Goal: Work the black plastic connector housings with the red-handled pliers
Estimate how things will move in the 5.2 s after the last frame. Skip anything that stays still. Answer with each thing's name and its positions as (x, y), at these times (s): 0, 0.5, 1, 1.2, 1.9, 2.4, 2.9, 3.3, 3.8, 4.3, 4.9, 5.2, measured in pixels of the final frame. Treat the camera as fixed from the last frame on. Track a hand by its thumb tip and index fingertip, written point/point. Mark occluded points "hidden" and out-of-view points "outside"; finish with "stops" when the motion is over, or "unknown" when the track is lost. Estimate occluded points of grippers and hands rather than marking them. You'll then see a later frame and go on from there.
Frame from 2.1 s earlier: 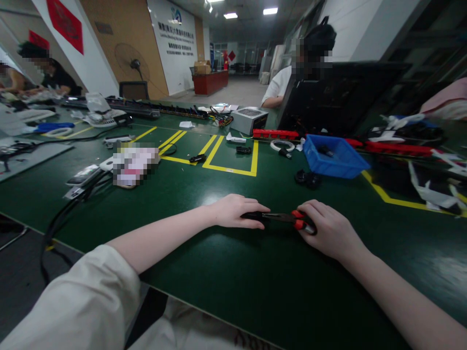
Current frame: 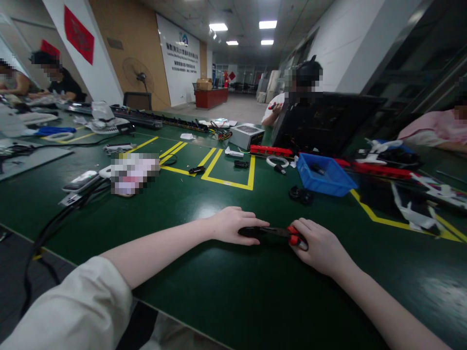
black plastic connector housing: (250, 231) (252, 230) (260, 229) (261, 227) (260, 219) (251, 233) (255, 228) (254, 231) (252, 238) (251, 234) (252, 232) (252, 229)
left hand: (257, 245)/(269, 225) (259, 241)/(269, 222) (257, 232)/(271, 222) (256, 230)/(272, 224) (255, 222)/(271, 207) (259, 248)/(274, 223) (259, 241)/(269, 218) (257, 241)/(270, 221) (259, 256)/(275, 227) (260, 248)/(267, 230) (253, 237)/(266, 225) (259, 236)/(262, 222)

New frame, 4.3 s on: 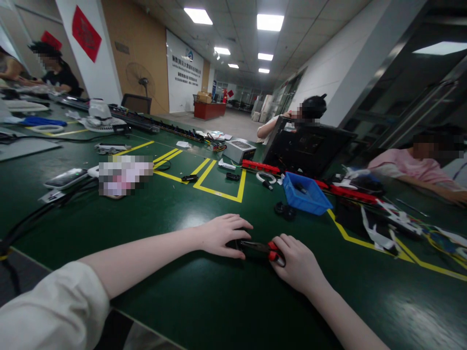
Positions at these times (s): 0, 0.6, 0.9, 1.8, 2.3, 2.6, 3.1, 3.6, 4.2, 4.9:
red-handled pliers: (269, 250) (270, 248) (271, 247) (270, 249) (270, 248) (271, 247) (277, 237) (273, 236) (273, 234) (270, 240)
black plastic connector housing: (236, 244) (237, 242) (238, 239) (238, 241) (237, 239) (237, 239) (237, 230) (234, 225) (235, 229) (234, 234)
left hand: (244, 258)/(252, 240) (239, 247)/(251, 236) (244, 246)/(248, 233) (244, 257)/(245, 238) (244, 256)/(247, 236) (244, 252)/(248, 234) (240, 236)/(247, 228) (240, 231)/(242, 226) (239, 234)/(245, 227) (241, 240)/(246, 233)
right hand: (274, 255)/(271, 247) (274, 253)/(273, 245) (275, 253)/(274, 246) (274, 254)/(272, 246) (274, 254)/(272, 246) (274, 252)/(272, 244) (276, 241)/(282, 231) (276, 248)/(278, 224) (279, 244)/(285, 227) (277, 250)/(281, 232)

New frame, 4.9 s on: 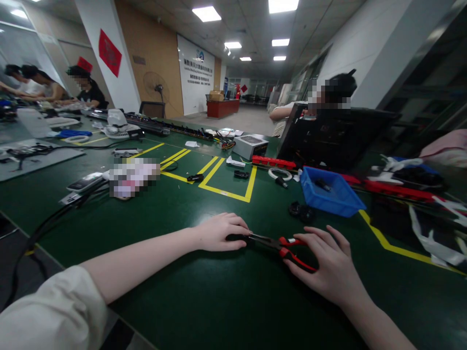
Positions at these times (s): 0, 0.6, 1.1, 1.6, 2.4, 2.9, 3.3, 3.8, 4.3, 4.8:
right hand: (289, 259)/(294, 238) (287, 260)/(289, 238) (287, 262)/(290, 241) (288, 262)/(291, 240) (286, 263)/(289, 247) (287, 267)/(291, 251) (285, 268)/(291, 252) (285, 267)/(290, 250) (286, 263)/(291, 249) (286, 262)/(292, 247)

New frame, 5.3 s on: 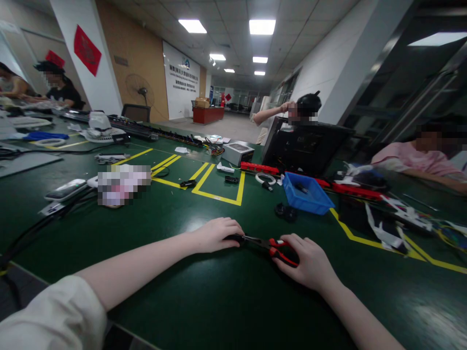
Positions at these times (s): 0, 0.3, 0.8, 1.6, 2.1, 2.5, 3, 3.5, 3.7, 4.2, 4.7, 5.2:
left hand: (238, 245)/(243, 238) (238, 246)/(244, 238) (239, 245)/(244, 238) (239, 243)/(244, 238) (239, 243)/(245, 237) (238, 242)/(246, 237) (233, 233)/(247, 231) (241, 250)/(249, 230) (241, 251)/(249, 228) (242, 254)/(250, 230) (241, 254)/(250, 231) (239, 251)/(244, 241)

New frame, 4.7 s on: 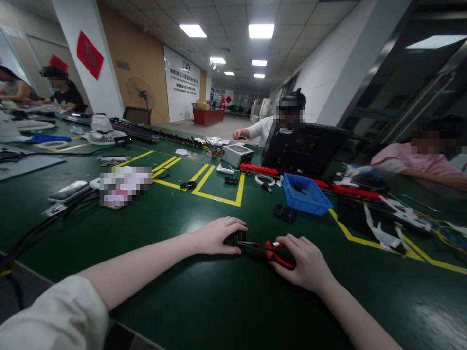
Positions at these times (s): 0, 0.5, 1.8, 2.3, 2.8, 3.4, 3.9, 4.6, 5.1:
left hand: (240, 254)/(248, 231) (238, 251)/(243, 241) (238, 243)/(240, 242) (238, 241)/(240, 241) (238, 241)/(239, 241) (239, 244)/(240, 242) (240, 248)/(245, 241) (241, 247)/(241, 237) (239, 250)/(237, 240)
right hand: (273, 260)/(274, 243) (271, 258)/(273, 245) (276, 258)/(272, 237) (278, 257)/(271, 234) (276, 257)/(271, 235) (274, 256)/(270, 234) (271, 260)/(270, 242) (273, 256)/(273, 241) (274, 255)/(274, 241)

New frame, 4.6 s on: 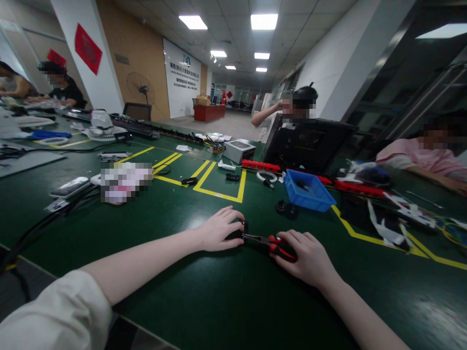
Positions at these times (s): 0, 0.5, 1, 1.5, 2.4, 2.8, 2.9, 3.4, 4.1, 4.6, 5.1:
black plastic connector housing: (239, 230) (236, 237) (241, 234) (243, 235) (243, 239) (241, 241) (241, 240) (242, 238) (239, 242) stops
left hand: (243, 243)/(243, 233) (242, 246)/(239, 236) (240, 239)/(247, 231) (240, 239)/(249, 232) (243, 245)/(251, 236) (242, 249)/(250, 237) (242, 248)/(250, 236) (244, 246)/(252, 235) (244, 258)/(246, 237) (246, 254)/(237, 239) (245, 253)/(236, 241)
right hand: (275, 252)/(276, 238) (276, 252)/(276, 238) (279, 248)/(278, 233) (287, 245)/(280, 229) (283, 249)/(279, 234) (283, 251)/(276, 232) (283, 251)/(275, 231) (282, 250)/(276, 237) stops

